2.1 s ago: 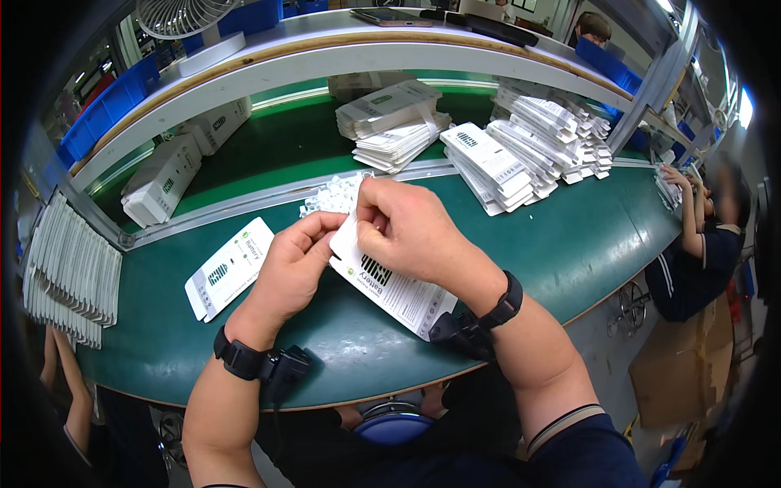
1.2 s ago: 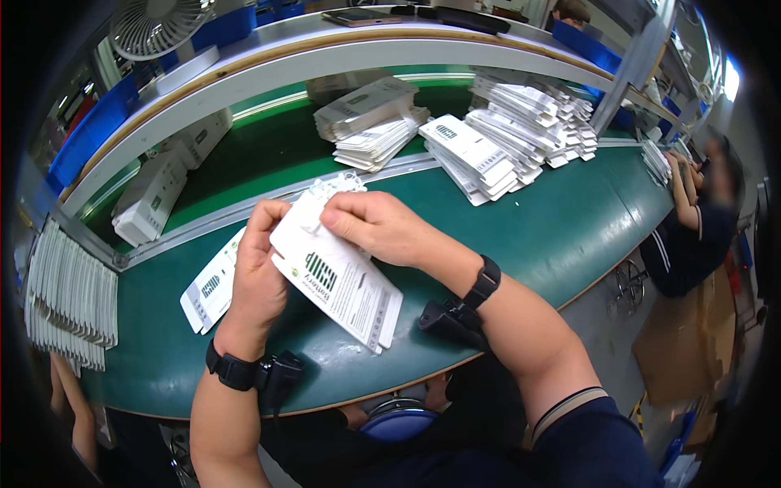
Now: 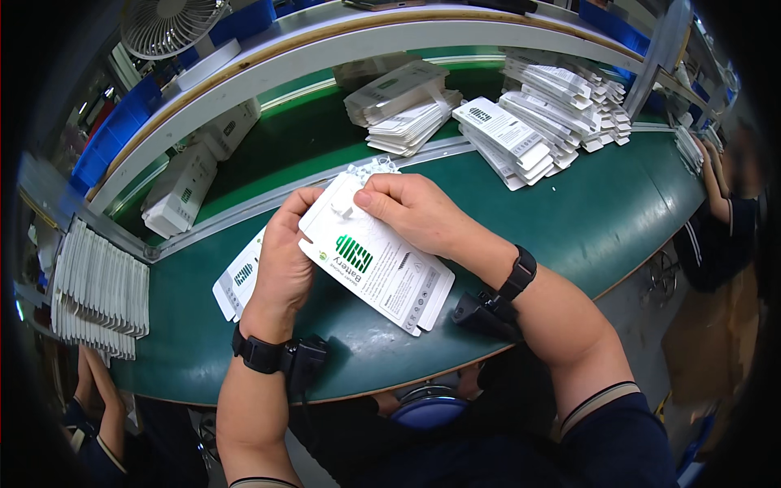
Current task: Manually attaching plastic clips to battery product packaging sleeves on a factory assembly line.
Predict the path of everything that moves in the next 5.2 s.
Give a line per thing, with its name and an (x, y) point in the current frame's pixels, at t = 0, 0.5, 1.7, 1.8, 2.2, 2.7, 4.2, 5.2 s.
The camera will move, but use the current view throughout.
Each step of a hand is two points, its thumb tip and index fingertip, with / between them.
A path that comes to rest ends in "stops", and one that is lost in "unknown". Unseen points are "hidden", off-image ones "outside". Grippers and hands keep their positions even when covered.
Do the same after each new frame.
white battery packaging sleeve: (376, 256) (374, 251) (372, 255) (363, 259) (362, 255) (365, 238) (352, 225) (342, 213)
left hand: (329, 214)/(334, 197) (315, 200)/(347, 188) (322, 204)/(338, 195) (324, 208)/(337, 203) (316, 206)/(344, 194) (292, 198)/(381, 187) (323, 196)/(352, 178) (306, 186)/(331, 186)
right hand: (353, 197)/(368, 219) (356, 195)/(367, 217) (353, 199)/(354, 214) (350, 203)/(352, 216) (350, 201)/(359, 209) (365, 174)/(365, 159) (374, 170)/(366, 181) (351, 206)/(341, 206)

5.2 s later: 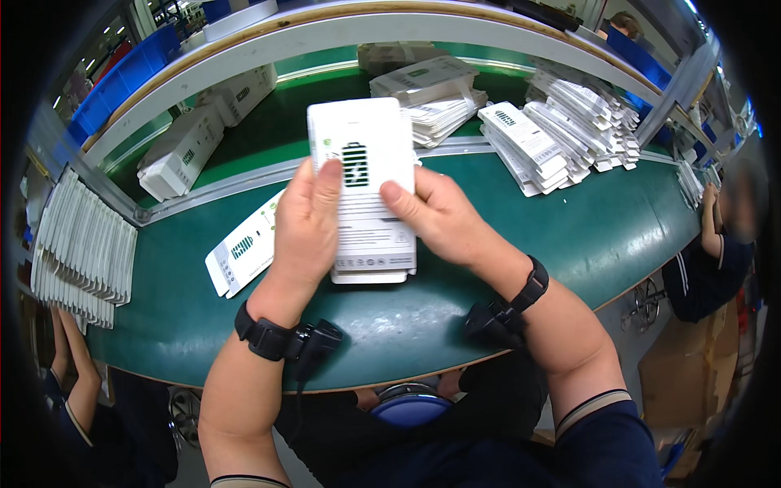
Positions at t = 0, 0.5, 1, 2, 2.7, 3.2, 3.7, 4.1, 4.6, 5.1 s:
white battery packaging sleeve: (365, 193) (379, 204) (375, 232) (358, 291) (361, 269) (391, 267) (357, 191) (357, 194) (359, 197) (351, 197)
small white plastic clip: hidden hidden hidden hidden hidden (433, 176) (417, 157) hidden hidden hidden
left hand: (333, 158)/(355, 164) (348, 171)/(338, 141) (337, 168)/(338, 150) (286, 146)/(341, 144) (345, 168)/(367, 191) (334, 160)/(353, 180) (371, 220)/(362, 132) (370, 227)/(363, 133) (367, 227)/(364, 137) (356, 226)/(356, 140)
right hand: (378, 187)/(361, 186) (388, 166)/(375, 154) (391, 170)/(389, 152) (374, 192)/(364, 227) (390, 181)/(379, 204) (425, 192)/(413, 196) (399, 161)/(394, 163) (403, 154)/(388, 157) (403, 156)/(391, 157) (394, 174)/(380, 161)

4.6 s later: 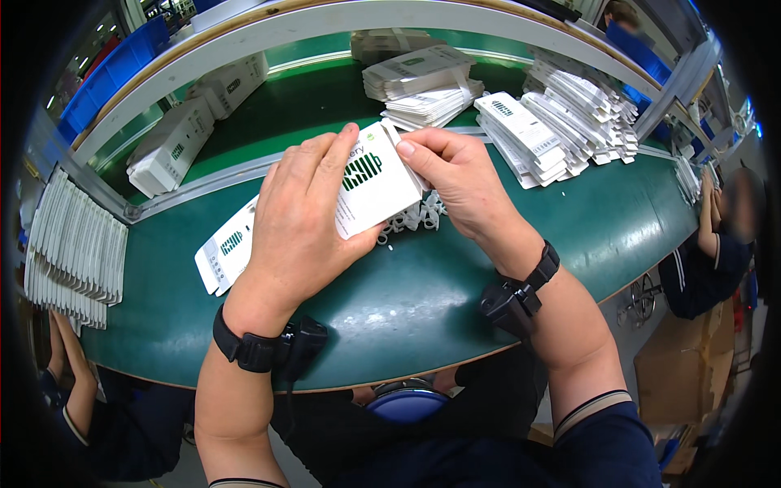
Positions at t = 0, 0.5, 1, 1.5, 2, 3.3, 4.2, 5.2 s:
white battery packaging sleeve: (350, 189) (342, 188) (334, 192) (319, 207) (373, 248) (420, 160) (529, 122) (529, 122)
white battery packaging sleeve: (231, 245) (231, 245) (231, 245) (231, 245) (231, 245) (231, 245) (255, 230) (363, 262)
small white plastic clip: hidden hidden (391, 158) (378, 153) (365, 148) hidden hidden hidden
left hand: (360, 220)/(356, 126) (348, 219)/(347, 129) (354, 222)/(370, 128) (369, 204)/(341, 134) (323, 154)/(327, 157) (311, 151)/(311, 135) (276, 238)/(260, 175) (362, 176)/(377, 156)
right hand: (396, 146)/(384, 147) (387, 164)/(372, 151) (384, 156)/(363, 160) (371, 177)/(356, 178) (387, 155)/(381, 156) (417, 189)/(404, 125) (428, 153)/(417, 121) (385, 191)/(367, 147)

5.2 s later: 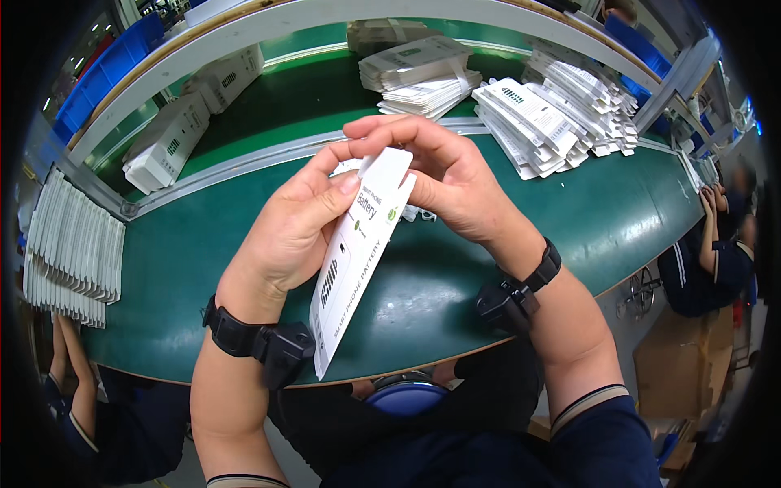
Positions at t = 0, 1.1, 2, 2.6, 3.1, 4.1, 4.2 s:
white battery packaging sleeve: (358, 254) (388, 253) (392, 254) (381, 229) (388, 232) (403, 249) (403, 251)
left hand: (357, 167)/(373, 147) (367, 178)/(382, 175) (362, 178)/(381, 178) (343, 159)/(356, 164) (353, 165)/(364, 169) (379, 185)/(387, 187) (379, 185)/(387, 188)
right hand: (380, 182)/(362, 138) (374, 168)/(360, 154) (394, 153)/(400, 143) (393, 187)/(394, 179) (387, 183)/(396, 174) (403, 162)/(399, 158) (403, 162)/(398, 157)

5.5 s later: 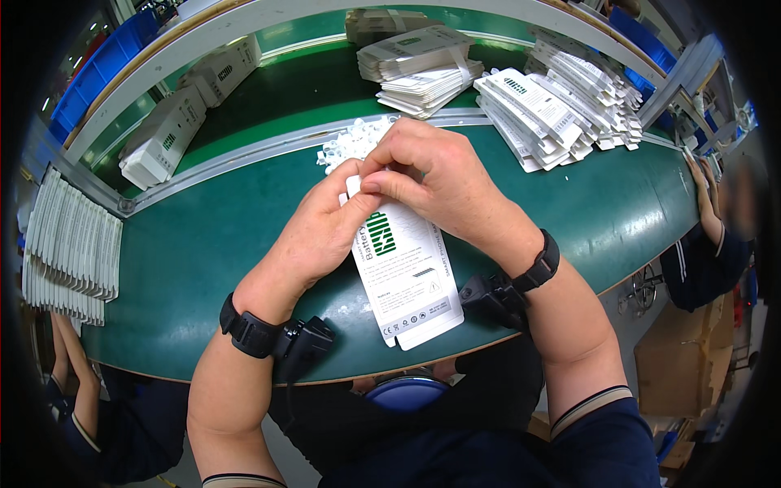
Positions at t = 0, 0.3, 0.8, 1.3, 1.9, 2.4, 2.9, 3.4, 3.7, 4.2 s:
white battery packaging sleeve: (404, 256) (404, 257) (404, 257) (406, 257) (407, 259) (408, 260) (395, 251) (389, 231) (397, 234) (398, 233)
left hand: (383, 190)/(389, 167) (382, 190)/(387, 163) (381, 188)/(383, 165) (381, 189)/(384, 173) (381, 192)/(381, 174) (385, 193)/(386, 178) (367, 173)/(372, 169) (351, 156)/(361, 152) (357, 160)/(366, 157) (356, 159)/(365, 159)
right hand: (369, 182)/(371, 168) (370, 186)/(372, 174) (372, 178)/(366, 169) (373, 180)/(369, 168) (374, 185)/(367, 173) (374, 184)/(373, 170) (380, 171)/(378, 157) (382, 161)/(381, 150) (377, 165)/(374, 153) (376, 169)/(381, 157)

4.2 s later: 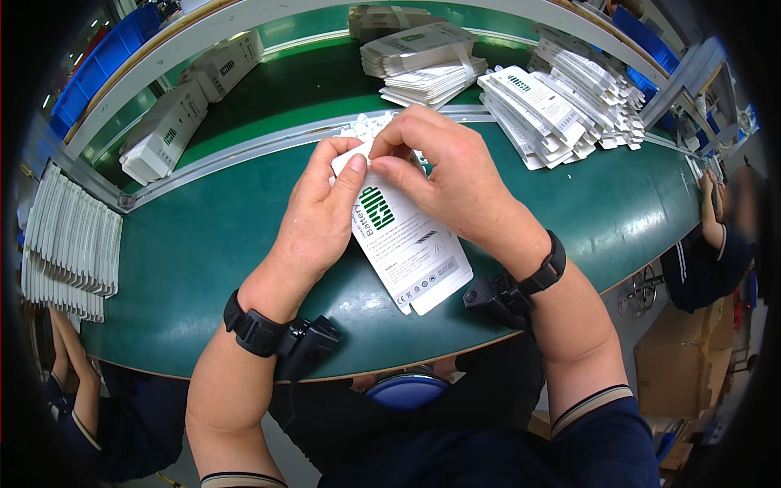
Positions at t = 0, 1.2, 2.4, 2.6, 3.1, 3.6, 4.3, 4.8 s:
white battery packaging sleeve: (402, 229) (427, 225) (430, 228) (431, 228) (431, 231) (433, 237) (436, 245) (436, 246)
left hand: (359, 154)/(368, 154) (376, 171)/(385, 161) (386, 180)/(391, 170) (388, 184)/(392, 171) (389, 188)/(392, 173) (397, 197)/(395, 177) (397, 205)/(396, 188) (394, 205)/(393, 190)
right hand: (380, 164)/(384, 152) (383, 167)/(388, 158) (379, 172)/(388, 169) (380, 173)/(388, 171) (381, 176)/(389, 173) (387, 178)/(392, 178) (390, 181)/(394, 178) (390, 184)/(390, 178)

